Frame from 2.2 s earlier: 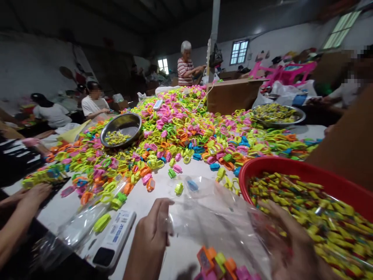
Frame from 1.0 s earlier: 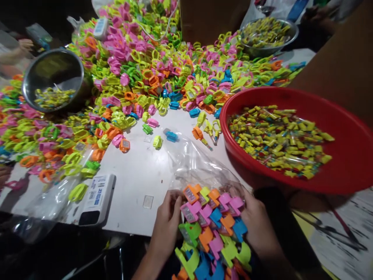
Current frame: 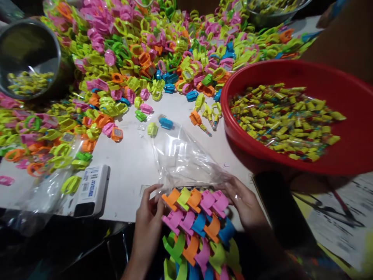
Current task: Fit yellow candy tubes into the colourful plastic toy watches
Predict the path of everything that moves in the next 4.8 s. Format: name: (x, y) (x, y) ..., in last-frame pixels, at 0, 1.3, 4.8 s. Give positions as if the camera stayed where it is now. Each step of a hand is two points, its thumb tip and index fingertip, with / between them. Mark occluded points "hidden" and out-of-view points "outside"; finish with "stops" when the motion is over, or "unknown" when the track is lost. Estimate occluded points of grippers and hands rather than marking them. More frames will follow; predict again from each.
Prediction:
clear plastic bag: (186, 162) (184, 158) (171, 158)
card of colourful toy watches: (198, 233) (198, 218) (189, 214)
left hand: (169, 196)/(161, 186) (164, 198)/(164, 191) (161, 199)/(164, 197)
right hand: (225, 179)/(218, 175) (226, 191)/(224, 191) unknown

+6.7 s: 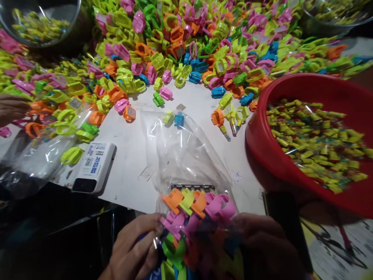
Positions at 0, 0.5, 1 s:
clear plastic bag: (189, 167) (212, 181) (281, 222)
card of colourful toy watches: (198, 233) (224, 251) outside

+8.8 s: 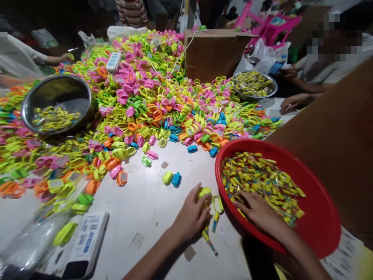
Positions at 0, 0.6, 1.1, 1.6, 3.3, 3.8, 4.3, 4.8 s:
blue toy watch: (177, 180) (200, 190) (214, 214) (214, 211) (213, 216) stops
yellow toy watch: (168, 178) (168, 178) (168, 178) (168, 178) (174, 186) (171, 194) (179, 195) (184, 199)
yellow candy tube: hidden (248, 205) (212, 232) (218, 234) (222, 240) stops
left hand: (204, 205)/(208, 192) (202, 195)/(200, 196) (217, 223)/(229, 230) (209, 239)/(233, 227) (180, 188)/(180, 182) (176, 200)/(174, 195) (184, 202)/(185, 199) (190, 206)/(191, 204)
right hand: (234, 200)/(232, 198) (262, 204)/(252, 195) (258, 233)/(228, 219) (253, 237)/(233, 222) (231, 174)/(232, 171) (220, 174)/(222, 170) (222, 171)/(224, 168) (233, 192)/(225, 187)

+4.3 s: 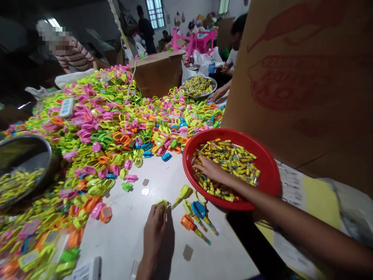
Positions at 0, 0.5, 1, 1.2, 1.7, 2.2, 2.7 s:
yellow toy watch: (162, 205) (168, 205) (168, 204) (169, 204) (167, 203) (173, 207) (161, 215)
handful of yellow candy tubes: hidden hidden hidden hidden (222, 187) (207, 215) (198, 218)
left hand: (167, 209)/(169, 206) (174, 209)/(177, 207) (174, 208)/(176, 207) (175, 209)/(177, 207) (170, 208)/(173, 207) (173, 216)/(176, 215) (145, 221)/(157, 223)
right hand: (194, 166)/(196, 163) (206, 181)/(199, 179) (200, 180)/(196, 176) (199, 179)/(196, 175) (208, 189)/(209, 193) (191, 214)/(193, 218) (177, 216)/(178, 214)

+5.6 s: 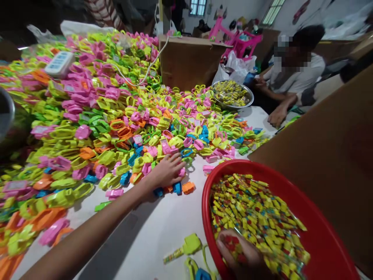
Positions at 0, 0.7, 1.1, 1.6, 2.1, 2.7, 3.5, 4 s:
handful of yellow candy tubes: (232, 246) outside hidden outside outside outside hidden hidden
orange toy watch: hidden (153, 230) outside outside outside outside hidden hidden
green toy watch: hidden (165, 216) (165, 216) (165, 216) (171, 239) (182, 276) hidden hidden
blue toy watch: hidden (177, 209) (177, 209) (177, 209) (178, 205) (192, 260) hidden hidden
left hand: (184, 176)/(187, 164) (164, 239)/(166, 222) (159, 275)/(157, 236) outside (183, 196)/(178, 196) (189, 271)/(186, 266) unknown
right hand: (217, 236)/(218, 242) outside/(261, 270) unknown

